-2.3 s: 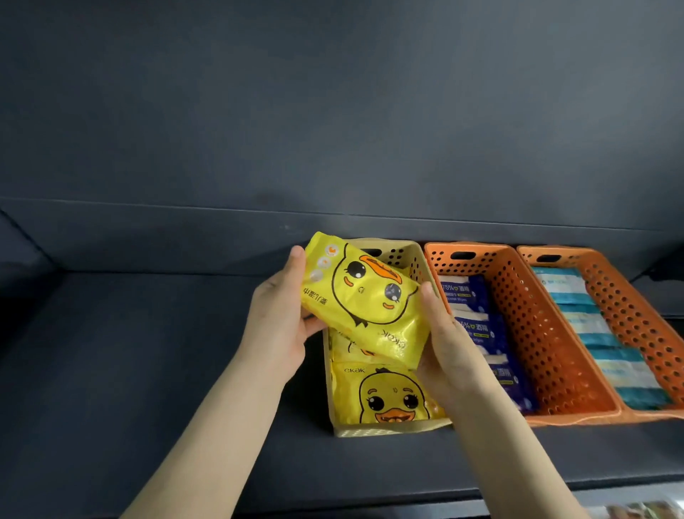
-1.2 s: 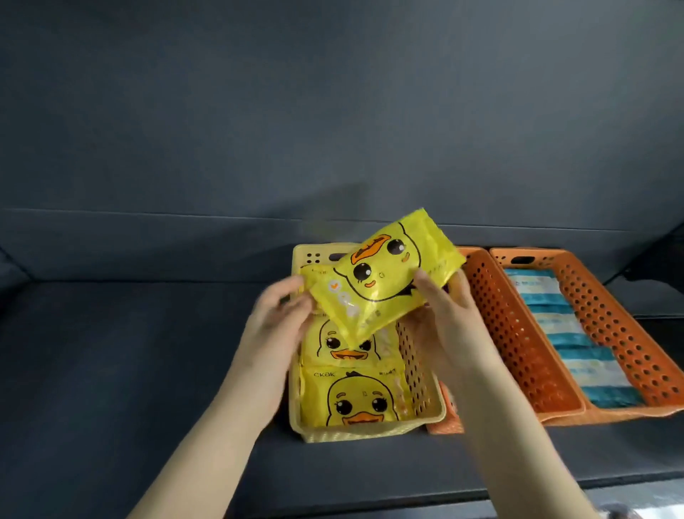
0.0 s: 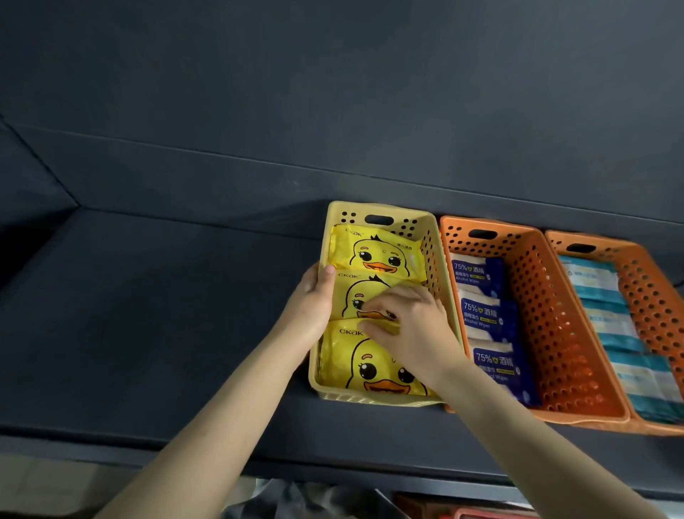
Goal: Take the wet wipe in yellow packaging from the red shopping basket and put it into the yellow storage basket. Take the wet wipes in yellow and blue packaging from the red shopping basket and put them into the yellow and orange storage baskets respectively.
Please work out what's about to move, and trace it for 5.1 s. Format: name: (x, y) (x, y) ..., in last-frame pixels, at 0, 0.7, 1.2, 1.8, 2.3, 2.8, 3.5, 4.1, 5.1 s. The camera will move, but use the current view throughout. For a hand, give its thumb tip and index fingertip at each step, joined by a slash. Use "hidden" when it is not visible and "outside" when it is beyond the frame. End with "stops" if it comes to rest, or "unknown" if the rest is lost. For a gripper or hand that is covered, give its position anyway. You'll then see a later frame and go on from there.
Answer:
left hand: (330, 257)/(330, 255) (327, 257)/(327, 253) (322, 255)/(320, 254) (321, 267)/(324, 276) outside/(282, 506) outside outside outside outside
right hand: (358, 317)/(360, 297) (346, 306)/(362, 262) (330, 308)/(334, 269) (351, 285)/(368, 250) outside outside outside outside outside

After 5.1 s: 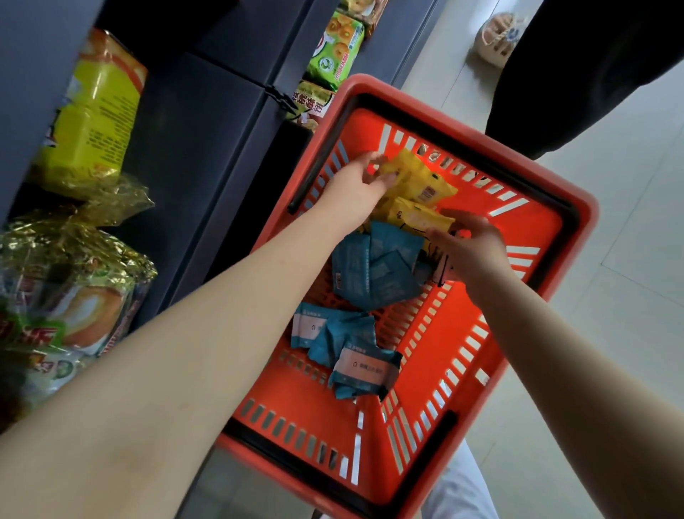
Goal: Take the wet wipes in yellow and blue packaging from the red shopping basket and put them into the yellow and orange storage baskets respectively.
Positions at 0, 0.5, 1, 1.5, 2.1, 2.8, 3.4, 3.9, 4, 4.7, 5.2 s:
yellow duck wet wipe pack: (419, 222) (450, 238) hidden hidden hidden hidden hidden hidden hidden hidden hidden
left hand: (394, 170)/(390, 158) (379, 176)/(369, 196) unknown
right hand: (429, 223)/(439, 207) (477, 226)/(482, 238) unknown

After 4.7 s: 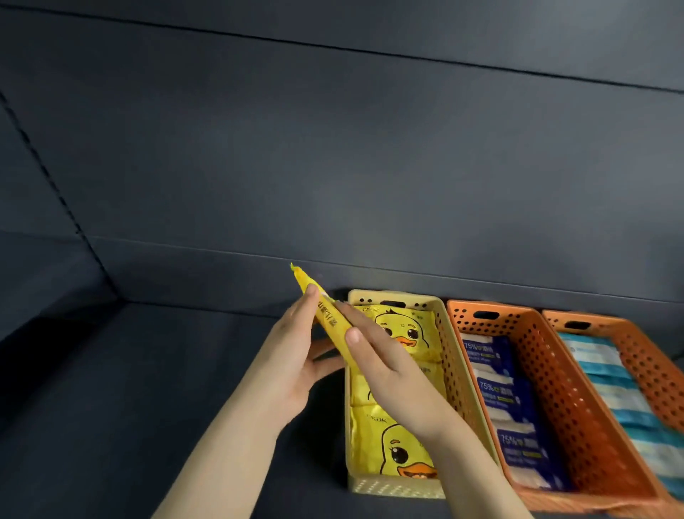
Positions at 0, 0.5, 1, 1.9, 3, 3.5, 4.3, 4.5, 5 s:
yellow duck wet wipe pack: (326, 316) (376, 384) (401, 358) (420, 328) (393, 374) stops
left hand: (316, 285)/(340, 295) (338, 316)/(343, 330) (346, 300)/(359, 312) (368, 315)/(379, 320) (351, 332)/(340, 327) (349, 335)/(346, 326) outside/(553, 499) outside outside
right hand: (345, 331)/(328, 301) (428, 339)/(377, 342) (466, 346)/(439, 341) (450, 322)/(432, 315) (378, 355)/(383, 321) (377, 361)/(380, 326) outside outside outside

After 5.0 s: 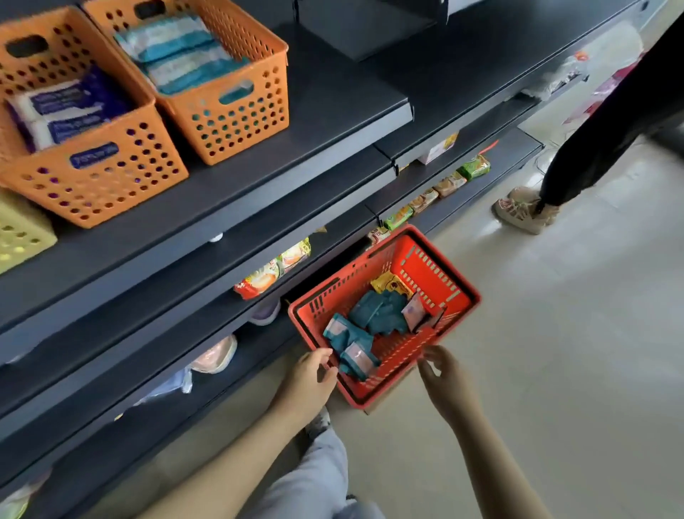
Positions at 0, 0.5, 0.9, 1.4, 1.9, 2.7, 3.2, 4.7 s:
yellow duck wet wipe pack: (389, 285) (389, 285) (394, 284) (396, 286) (406, 273) (305, 192) (129, 258) outside
dark blue alcohol wipe pack: (414, 311) (414, 311) (413, 306) (414, 307) (422, 290) (400, 124) (216, 207) (37, 50)
left hand: (334, 368)/(333, 351) (372, 293)/(365, 288) (387, 278)/(376, 283) (390, 277)/(376, 283) (400, 264)/(401, 266) (280, 146)/(301, 151) (21, 136)/(107, 160) outside
right hand: (419, 364)/(417, 354) (407, 300)/(415, 306) (403, 297)/(418, 305) (410, 296)/(423, 301) (441, 280)/(431, 280) (427, 88)/(410, 92) (174, 149)/(152, 115) (27, 18)/(40, 28)

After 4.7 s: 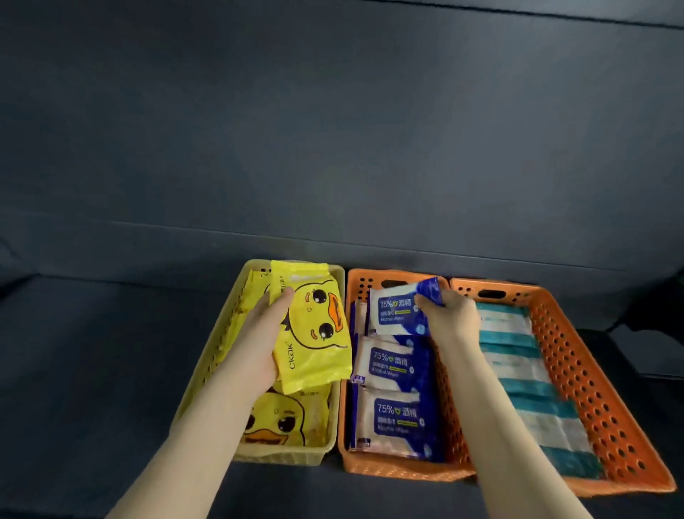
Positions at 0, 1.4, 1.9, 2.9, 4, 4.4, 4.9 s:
yellow duck wet wipe pack: (310, 324) (294, 327) (263, 326) (262, 404) (256, 390) stops
dark blue alcohol wipe pack: (406, 308) (387, 322) stops
left hand: (292, 285)/(289, 286) (280, 286)/(295, 302) (193, 272)/(230, 286) (224, 305)/(225, 283) (227, 317)/(232, 291) (292, 481)/(315, 439) outside
right hand: (418, 291)/(421, 300) (321, 273)/(318, 285) (333, 296)/(313, 313) (286, 364)/(305, 359) (238, 368)/(267, 333) outside outside

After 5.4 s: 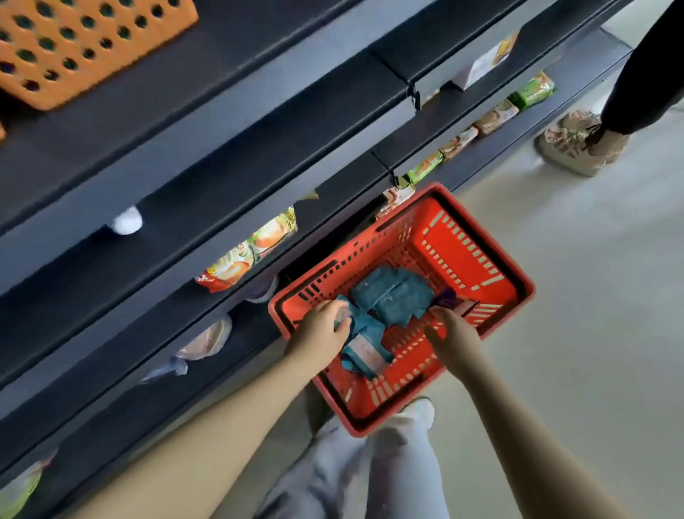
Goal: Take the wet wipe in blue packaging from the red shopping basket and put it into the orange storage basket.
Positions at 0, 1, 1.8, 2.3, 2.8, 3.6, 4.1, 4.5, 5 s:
light blue wet wipe pack: (406, 300) (409, 304) hidden hidden hidden hidden outside outside outside
light blue wet wipe pack: (375, 288) (380, 291) hidden hidden hidden hidden outside outside outside
left hand: (348, 317)/(347, 302) (379, 289)/(364, 286) unknown
right hand: (425, 329)/(429, 316) (415, 288)/(416, 288) unknown

